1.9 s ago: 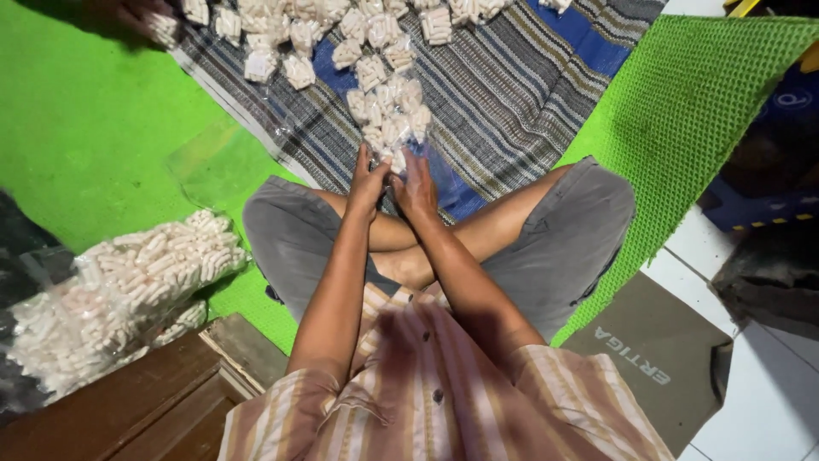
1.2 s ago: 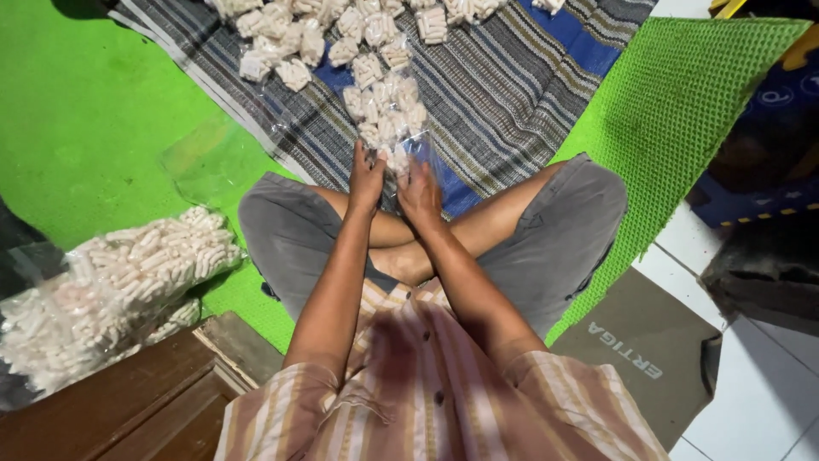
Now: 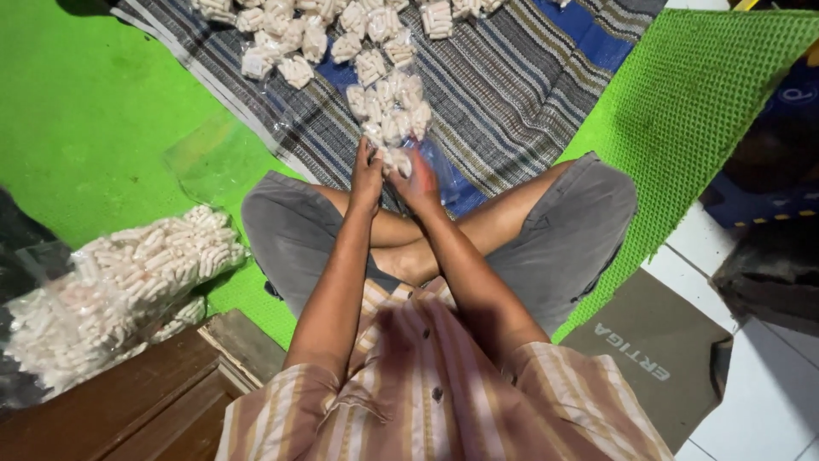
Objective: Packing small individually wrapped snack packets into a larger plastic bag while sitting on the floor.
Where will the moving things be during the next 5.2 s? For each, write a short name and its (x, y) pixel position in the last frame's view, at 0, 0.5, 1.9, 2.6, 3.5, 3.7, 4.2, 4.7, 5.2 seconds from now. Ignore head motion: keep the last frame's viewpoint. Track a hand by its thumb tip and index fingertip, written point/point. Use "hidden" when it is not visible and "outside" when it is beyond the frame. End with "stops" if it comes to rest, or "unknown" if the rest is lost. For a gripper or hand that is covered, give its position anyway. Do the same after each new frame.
clear plastic bag partly filled with snack packets: (393, 120) (395, 123) (396, 126) (398, 130) (398, 121) (395, 113) (399, 99) (405, 107) (412, 99)
small wrapped white snack packet: (397, 161) (400, 164) (399, 165) (406, 169) (395, 151) (392, 143) (387, 128) (392, 129) (399, 127)
left hand: (379, 150)/(360, 137) (381, 152)/(364, 138) (390, 157)/(367, 136) (390, 162)/(370, 139) (391, 148)/(361, 128) (389, 141)/(358, 124) (401, 138)/(369, 115) (399, 138)/(371, 117) (408, 131)/(378, 113)
right hand: (390, 174)/(399, 149) (393, 175)/(404, 154) (404, 164)/(408, 158) (413, 181)/(419, 173) (402, 165)/(408, 150) (397, 175)/(407, 141) (396, 150)/(403, 122) (419, 202)/(412, 181) (566, 30)/outside

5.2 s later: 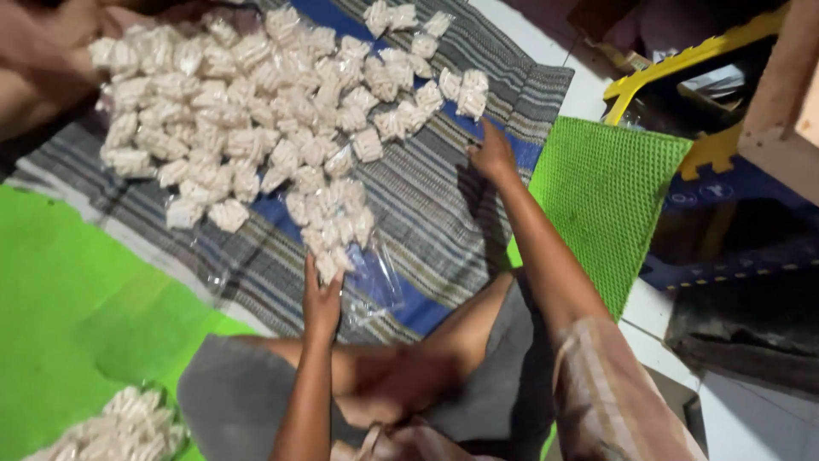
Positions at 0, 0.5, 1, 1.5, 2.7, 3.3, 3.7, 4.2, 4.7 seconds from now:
clear plastic bag partly filled with snack packets: (340, 237) (329, 241) (330, 243) (345, 259) (330, 281) (330, 281) (332, 282) (340, 270) (337, 265)
small wrapped white snack packet: (331, 262) (320, 252) (318, 272) (338, 302) (339, 365) stops
pair of wrapped white snack packets: (472, 95) (455, 90) (439, 172) (447, 255) (368, 367) (374, 373) (387, 352) (374, 342) (376, 306)
left hand: (341, 268)/(308, 253) (330, 282)/(297, 263) (332, 276)/(299, 256) (345, 285)/(315, 267) (357, 372)/(332, 345) (362, 376)/(352, 351) (356, 343)/(343, 308) (353, 322)/(356, 304) (367, 321)/(361, 303)
right hand: (465, 151)/(480, 120) (448, 114)/(462, 72) (440, 191)/(440, 159) (447, 268)/(450, 240) (383, 363)/(382, 328) (374, 390)/(375, 342) (393, 366)/(396, 323) (369, 359)/(380, 323) (369, 316)/(392, 292)

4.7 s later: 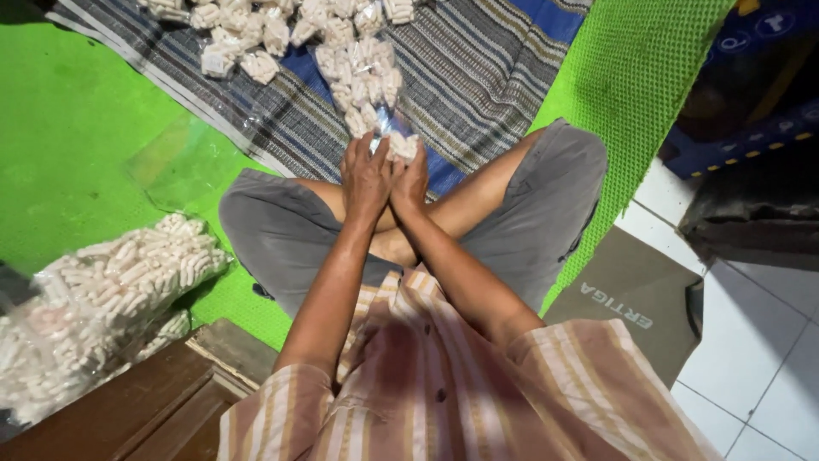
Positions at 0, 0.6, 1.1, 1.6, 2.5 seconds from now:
pair of wrapped white snack packets: (402, 146) (413, 145) (415, 133) (402, 124) (390, 116)
left hand: (391, 161)/(388, 143) (393, 153)/(394, 140) (400, 155)/(403, 138) (398, 154)/(392, 136) (370, 139)/(369, 113)
right hand: (394, 161)/(419, 139) (407, 157)/(431, 139) (403, 146)/(432, 131) (399, 144)/(419, 116) (384, 131)/(412, 110)

